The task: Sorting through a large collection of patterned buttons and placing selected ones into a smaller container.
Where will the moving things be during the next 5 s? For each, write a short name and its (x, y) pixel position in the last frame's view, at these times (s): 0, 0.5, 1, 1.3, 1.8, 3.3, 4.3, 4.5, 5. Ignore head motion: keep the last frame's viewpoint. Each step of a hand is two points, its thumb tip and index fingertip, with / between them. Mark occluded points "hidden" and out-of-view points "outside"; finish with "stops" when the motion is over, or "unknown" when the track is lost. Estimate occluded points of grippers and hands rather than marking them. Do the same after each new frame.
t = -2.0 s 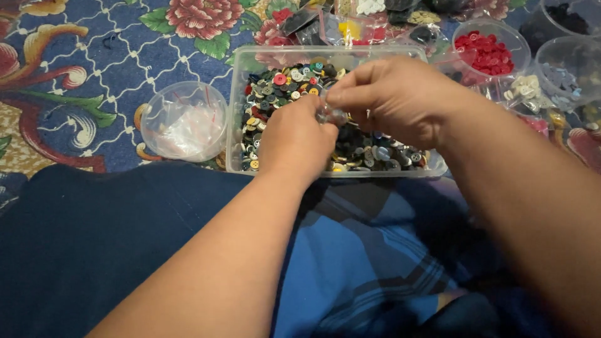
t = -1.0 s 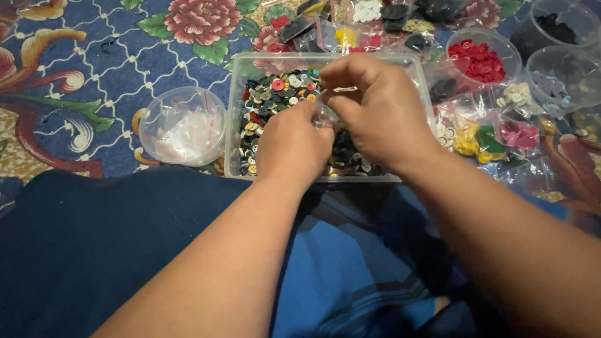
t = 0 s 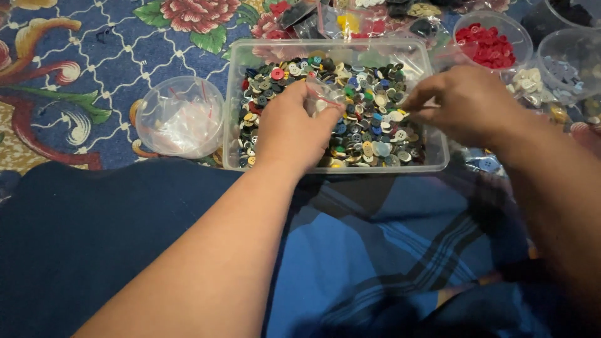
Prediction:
small clear zip bag of white buttons: (324, 99) (325, 102) (329, 106) (336, 108) (339, 108) (333, 104) (298, 84) (256, 80) (246, 87)
left hand: (335, 110)/(318, 103) (341, 115)/(321, 102) (345, 121)/(327, 115) (352, 119)/(333, 115) (348, 121)/(332, 113) (337, 116)/(326, 110) (309, 89)/(292, 76) (270, 76)/(250, 74) (267, 84)/(262, 90)
right hand: (415, 116)/(411, 109) (407, 112)/(404, 113) (409, 108)/(406, 101) (392, 97)/(391, 82) (381, 88)/(376, 78) (410, 110)/(395, 99) (358, 110)/(359, 97) (332, 147)/(323, 122) (378, 107)/(370, 98)

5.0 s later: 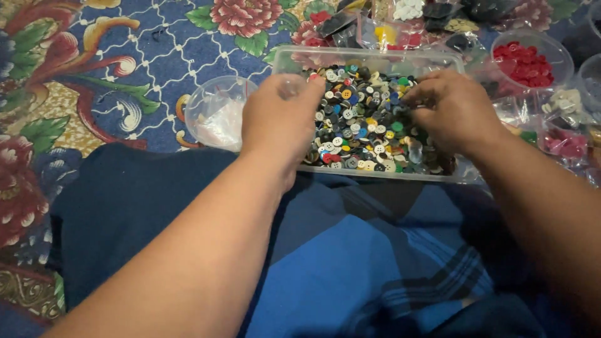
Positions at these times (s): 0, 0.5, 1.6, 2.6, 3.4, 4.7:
small clear zip bag of white buttons: (295, 87) (333, 101) (339, 105) (340, 105) (354, 116) (352, 111)
left hand: (317, 85)/(308, 91) (356, 112)/(334, 99) (353, 120)/(336, 98) (354, 122)/(337, 102) (356, 134)/(352, 118) (363, 133)/(352, 118)
right hand: (417, 116)/(408, 106) (390, 126)/(393, 115) (411, 118)/(411, 113) (371, 141)/(375, 129) (364, 117)/(360, 112) (408, 106)/(405, 97)

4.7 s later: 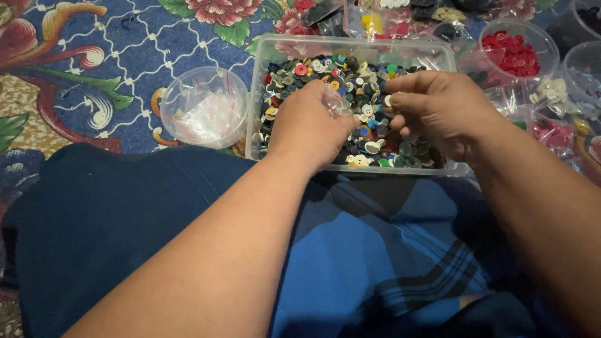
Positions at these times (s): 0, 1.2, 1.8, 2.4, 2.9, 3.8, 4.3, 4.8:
small clear zip bag of white buttons: (336, 103) (334, 103) (340, 109) (327, 98) (320, 96) (303, 90) stops
left hand: (348, 125)/(337, 110) (344, 123)/(333, 109) (345, 132)/(340, 114) (329, 120)/(327, 105) (326, 121)/(320, 105) (306, 106)/(304, 96) (309, 109)/(308, 97) (305, 114)/(310, 98)
right hand: (392, 97)/(389, 88) (400, 131)/(394, 124) (374, 102)/(371, 85) (408, 109)/(407, 102) (373, 133)/(367, 118) (350, 146)/(334, 138) (391, 121)/(374, 97) (371, 118)/(368, 107)

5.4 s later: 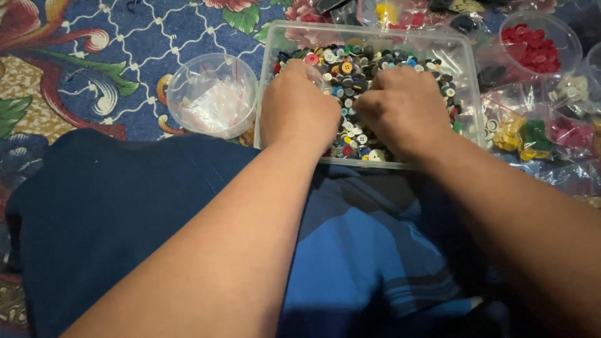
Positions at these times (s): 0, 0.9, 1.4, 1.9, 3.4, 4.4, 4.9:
small clear zip bag of white buttons: (316, 77) (295, 75) (312, 80) (321, 83) (342, 99) (371, 122) (362, 115)
left hand: (315, 103)/(318, 88) (294, 91)/(299, 83) (316, 102)/(317, 91) (321, 102)/(320, 90) (350, 125)/(345, 98) (375, 148)/(376, 125) (367, 138)/(364, 112)
right hand: (357, 115)/(363, 114) (333, 156)/(322, 140) (388, 93)/(388, 85) (356, 103)/(346, 90) (429, 115)/(429, 108) (380, 125)/(380, 124) (372, 119)/(368, 119)

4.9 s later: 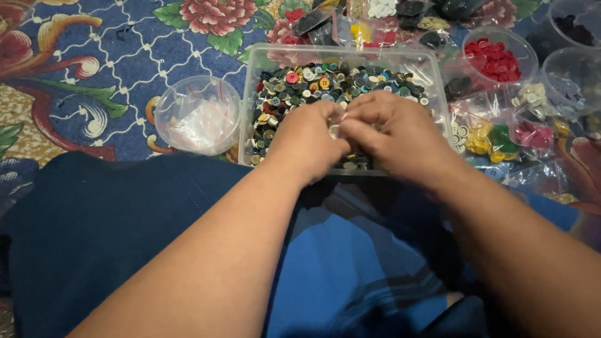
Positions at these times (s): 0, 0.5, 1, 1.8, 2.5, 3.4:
small clear zip bag of white buttons: (337, 125) (339, 110) (300, 102) (321, 106) (330, 109) hidden
left hand: (343, 146)/(340, 122) (329, 101)/(338, 112) (289, 87)/(303, 90) (317, 111)/(324, 106) (333, 117)/(333, 115) (237, 81)/(244, 88)
right hand: (345, 129)/(342, 129) (362, 92)/(360, 102) (352, 95)/(352, 88) (356, 83)/(354, 91) (348, 94)/(346, 79) (316, 129)/(311, 119)

